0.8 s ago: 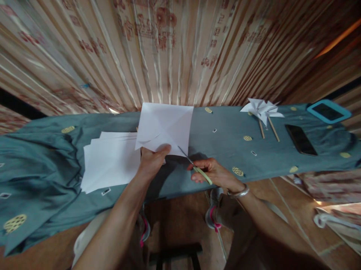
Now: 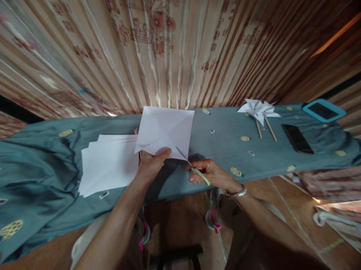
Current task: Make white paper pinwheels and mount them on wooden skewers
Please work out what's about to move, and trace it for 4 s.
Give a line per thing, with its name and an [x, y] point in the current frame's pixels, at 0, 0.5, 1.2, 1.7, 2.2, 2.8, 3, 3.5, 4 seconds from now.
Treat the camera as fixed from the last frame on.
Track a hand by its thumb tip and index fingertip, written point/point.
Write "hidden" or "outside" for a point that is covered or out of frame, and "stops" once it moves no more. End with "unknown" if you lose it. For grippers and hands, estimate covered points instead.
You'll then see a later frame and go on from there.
creased white paper square: hidden hidden [169, 133] [170, 134] [171, 136] [172, 138] [172, 137] [174, 138] [175, 139]

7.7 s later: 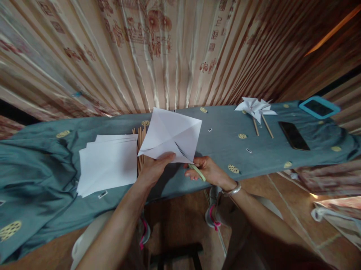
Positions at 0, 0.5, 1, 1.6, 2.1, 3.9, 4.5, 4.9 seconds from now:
creased white paper square: [171, 136] [182, 147] [193, 159] [183, 131] hidden [164, 128] stops
scissors with light green handle: [190, 163] [210, 163] [224, 142] [213, 137] [192, 152] [192, 165] [190, 165] [189, 165]
right hand: [184, 177]/[184, 172] [206, 173]/[205, 170] [213, 149]/[211, 144] [200, 140]/[202, 139] [182, 162]/[183, 159] [186, 178]/[187, 176] [183, 178]/[185, 175] [182, 180]/[184, 174]

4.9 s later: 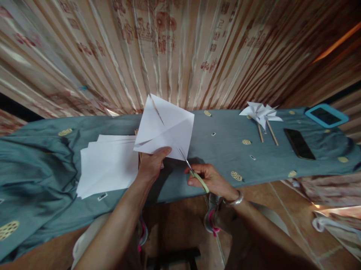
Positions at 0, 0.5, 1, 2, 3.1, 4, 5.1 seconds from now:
creased white paper square: [166, 130] [165, 130] [165, 130] [172, 134] [177, 137] stops
left hand: [173, 147]/[163, 138] [174, 147]/[162, 138] [174, 147]/[164, 139] [178, 152]/[169, 144] [180, 154]/[172, 145] [181, 155]/[173, 146] [182, 156]/[177, 150]
right hand: [185, 186]/[187, 180] [184, 185]/[187, 179] [185, 184]/[187, 179] [184, 183]/[186, 177] [185, 181]/[191, 179] [184, 179]/[190, 179] [184, 177]/[191, 179]

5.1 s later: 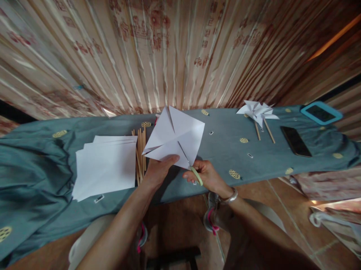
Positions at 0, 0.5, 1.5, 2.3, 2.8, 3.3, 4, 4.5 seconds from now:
creased white paper square: [175, 137] [176, 138] [169, 138] [185, 156] [181, 139] [173, 136] [161, 132] [162, 133]
scissors with light green handle: [190, 164] [190, 164] [192, 171] [212, 152] [206, 143] [191, 155] [192, 167] [191, 167]
left hand: [180, 156]/[174, 149] [180, 156]/[175, 150] [161, 139]/[156, 134] [174, 148]/[173, 147] [185, 154]/[184, 147] unknown
right hand: [182, 176]/[189, 178] [181, 177]/[189, 178] [187, 188]/[183, 176] [201, 162]/[199, 153] [191, 149]/[196, 146] [182, 162]/[183, 162] [186, 178]/[186, 179] [185, 179]/[187, 181]

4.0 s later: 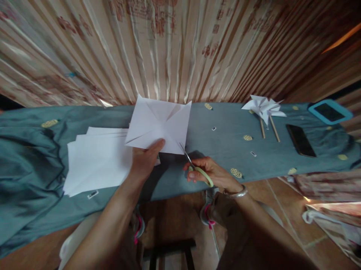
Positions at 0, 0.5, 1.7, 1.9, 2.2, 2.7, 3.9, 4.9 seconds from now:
creased white paper square: [160, 125] [161, 126] [163, 127] [163, 127] [162, 126] [160, 126] [166, 130] hidden

